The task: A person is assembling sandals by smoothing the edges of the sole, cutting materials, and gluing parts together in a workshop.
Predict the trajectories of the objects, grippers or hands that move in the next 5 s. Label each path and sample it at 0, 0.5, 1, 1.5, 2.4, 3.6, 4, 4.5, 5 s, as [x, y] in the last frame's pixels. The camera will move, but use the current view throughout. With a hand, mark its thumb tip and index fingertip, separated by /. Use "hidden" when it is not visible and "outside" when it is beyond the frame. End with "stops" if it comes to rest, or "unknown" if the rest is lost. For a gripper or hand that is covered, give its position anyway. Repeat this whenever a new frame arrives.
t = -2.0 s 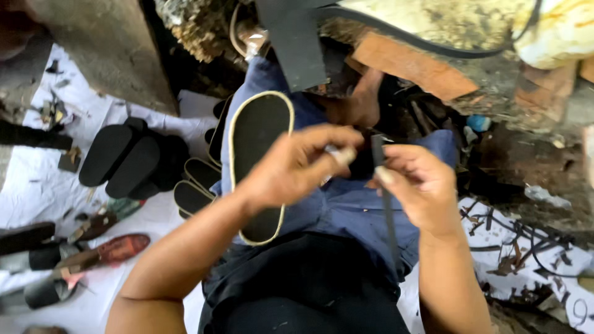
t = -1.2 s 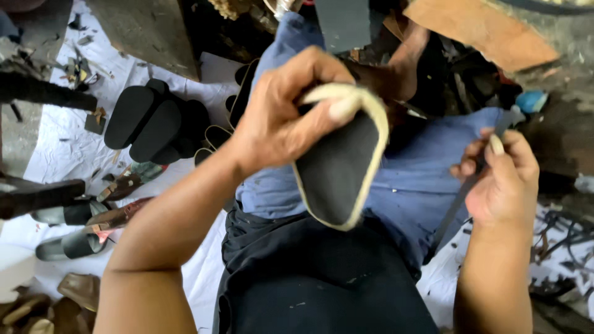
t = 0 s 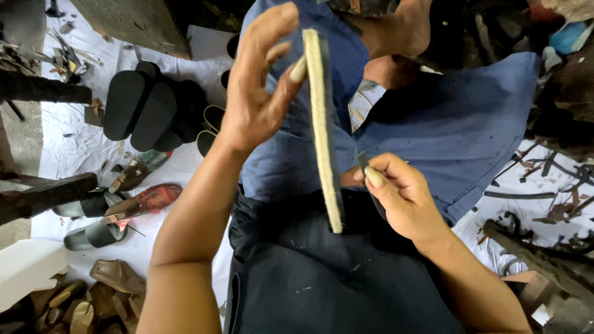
black sandal sole with braided jute edge: [324, 132] [311, 138] [310, 144] [293, 146] [298, 142] [299, 140] [298, 140] [292, 130] [294, 127]
long black rubber strip: [376, 198] [372, 189] [397, 173] [328, 178] [332, 180] [330, 181] [329, 181] [328, 179] [335, 187]
left hand: [297, 69]/[292, 16] [298, 182]/[321, 111] [317, 191]/[318, 127] [306, 194]/[295, 127] [307, 188]/[300, 121] [307, 188]/[300, 121] [301, 186]/[299, 120] [304, 173]/[313, 144] [312, 175]/[315, 169]
right hand: [370, 175]/[358, 180] [367, 163]/[357, 166] [397, 175]/[401, 157] [335, 180]/[333, 167] [339, 183]/[340, 172] [335, 186]/[335, 178] [334, 190]/[336, 180] [330, 188]/[334, 182] [343, 194]/[334, 178]

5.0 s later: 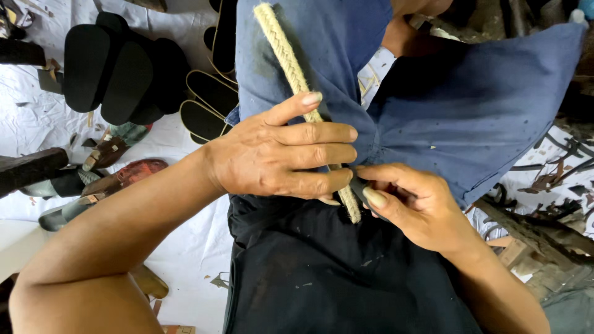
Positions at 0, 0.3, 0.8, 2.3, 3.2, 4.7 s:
black sandal sole with braided jute edge: [310, 115] [313, 115] [313, 115] [374, 171] [381, 170] [418, 192]
long black rubber strip: [360, 189] [359, 188] [358, 189] [418, 248] [428, 260] [470, 275]
left hand: [342, 184]/[347, 177] [348, 194]/[343, 178] [349, 194]/[344, 176] [411, 246]/[408, 217] [424, 271]/[428, 243] [466, 284]/[491, 240]
right hand: [371, 198]/[358, 177] [366, 194]/[367, 188] [361, 197]/[366, 193] [431, 258]/[428, 255] [442, 271]/[433, 262] [491, 301]/[483, 280]

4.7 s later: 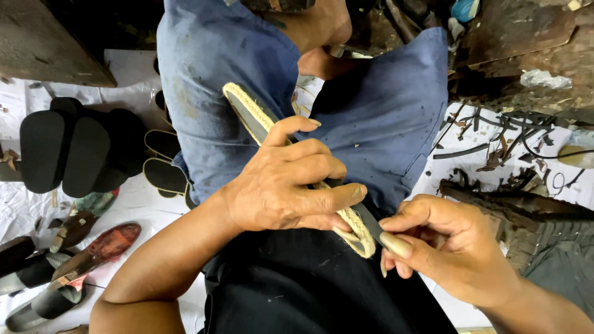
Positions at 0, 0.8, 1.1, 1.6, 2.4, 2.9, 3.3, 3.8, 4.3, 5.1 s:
black sandal sole with braided jute edge: [299, 169] [312, 155] [301, 137] [301, 132] [293, 135] [296, 136] [362, 178] [321, 175] [318, 178] [230, 157]
long black rubber strip: [374, 230] [403, 180] [405, 175] [397, 166] [392, 170] [394, 173] [448, 181] [388, 180] [381, 188] [315, 153]
left hand: [347, 228]/[363, 192] [349, 169]/[385, 158] [342, 163]/[372, 128] [340, 149]/[369, 122] [330, 147]/[361, 114] [331, 141]/[360, 107] [357, 123]/[368, 96] [338, 162]/[346, 129] [332, 154]/[341, 124] [227, 103]/[236, 78]
right hand: [393, 246]/[384, 231] [419, 181]/[398, 165] [426, 179]/[409, 160] [417, 177]/[409, 161] [408, 169]/[408, 169] [400, 170]/[404, 165] [423, 143]/[416, 143] [390, 165]/[373, 148] [374, 174]/[379, 166] [295, 124]/[292, 113]

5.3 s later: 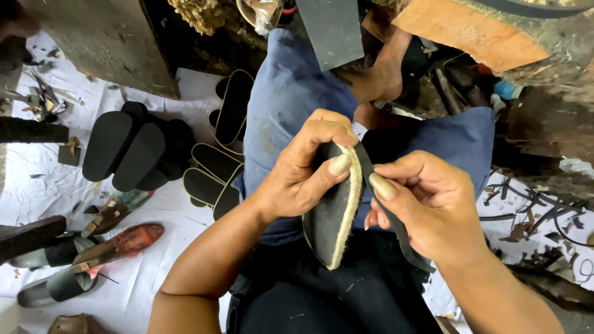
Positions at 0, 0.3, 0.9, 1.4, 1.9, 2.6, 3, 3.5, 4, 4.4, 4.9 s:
black sandal sole with braided jute edge: [332, 206] [325, 197] [292, 183] [278, 165] [281, 164] [287, 164] [288, 163] [296, 170] [301, 171] [303, 167] [297, 164]
long black rubber strip: [390, 213] [377, 208] [339, 188] [328, 176] [329, 180] [328, 188] [326, 188] [330, 193] [327, 196] [325, 192] [325, 203]
left hand: [341, 160]/[350, 143] [333, 154]/[342, 134] [284, 131]/[299, 115] [273, 113]/[289, 105] [274, 132]/[291, 108] [282, 132]/[292, 108] [288, 151]/[298, 132] [298, 179]/[303, 134] [303, 181]/[307, 134] [298, 175]/[309, 135] [298, 203]/[309, 165]
right hand: [378, 187]/[377, 180] [367, 182]/[369, 176] [325, 155]/[323, 139] [315, 146]/[319, 139] [317, 152]/[317, 133] [315, 159]/[318, 151] [311, 159]/[313, 148] [327, 178]/[327, 167] [322, 183]/[324, 176] [317, 177]/[323, 173] [326, 199]/[325, 188]

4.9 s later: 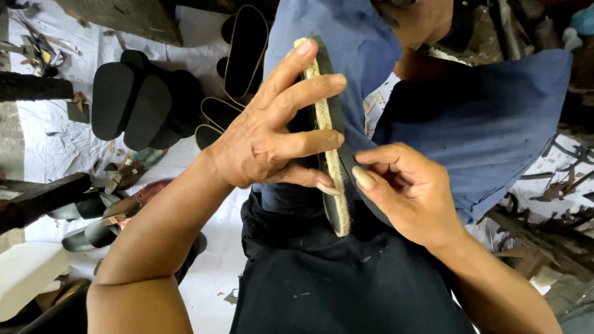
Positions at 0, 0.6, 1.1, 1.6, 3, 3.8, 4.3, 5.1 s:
black sandal sole with braided jute edge: [325, 137] [327, 135] [330, 130] [327, 136] [327, 142] [350, 165] [351, 179] [355, 182]
long black rubber strip: [357, 181] [354, 183] [355, 187] [358, 196] [355, 218] [385, 231] [397, 258] [394, 261]
left hand: [326, 187]/[341, 140] [328, 186]/[345, 136] [342, 186]/[352, 158] [331, 210]/[351, 162] [340, 238]/[354, 187] [374, 261]/[379, 193] [380, 275]/[388, 238] [385, 279]/[393, 237]
right hand: [359, 177]/[358, 163] [354, 180]/[359, 175] [350, 178]/[360, 179] [363, 199]/[365, 189] [361, 224]/[361, 213] [395, 240]/[394, 230] [410, 268]/[403, 255] [398, 271]/[403, 262]

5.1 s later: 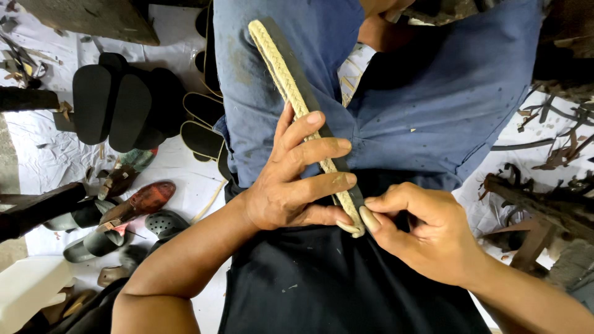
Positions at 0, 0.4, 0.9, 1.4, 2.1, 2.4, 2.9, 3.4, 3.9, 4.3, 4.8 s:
black sandal sole with braided jute edge: [308, 128] [309, 132] [312, 138] [312, 140] [316, 158] [336, 161] [374, 158] [374, 151] [373, 149] hidden hidden
long black rubber strip: [362, 212] [370, 230] [373, 227] [379, 226] [396, 234] [425, 223] [479, 243] [474, 242] [475, 245] [559, 259] [560, 239]
left hand: [349, 226]/[353, 181] [348, 246]/[361, 207] [353, 244]/[362, 207] [356, 253]/[393, 198] [364, 257]/[390, 170] [398, 247]/[438, 154] [424, 255]/[503, 104] [438, 238]/[491, 88] [438, 234]/[499, 84] unknown
right hand: [366, 221]/[371, 211] [379, 242]/[370, 214] [379, 239]/[381, 229] [387, 239]/[387, 226] [411, 255]/[407, 229] [433, 238]/[435, 208] [496, 226]/[475, 200] [478, 226]/[470, 209] [483, 220]/[476, 210] [582, 225]/[545, 180] [575, 208]/[532, 172]

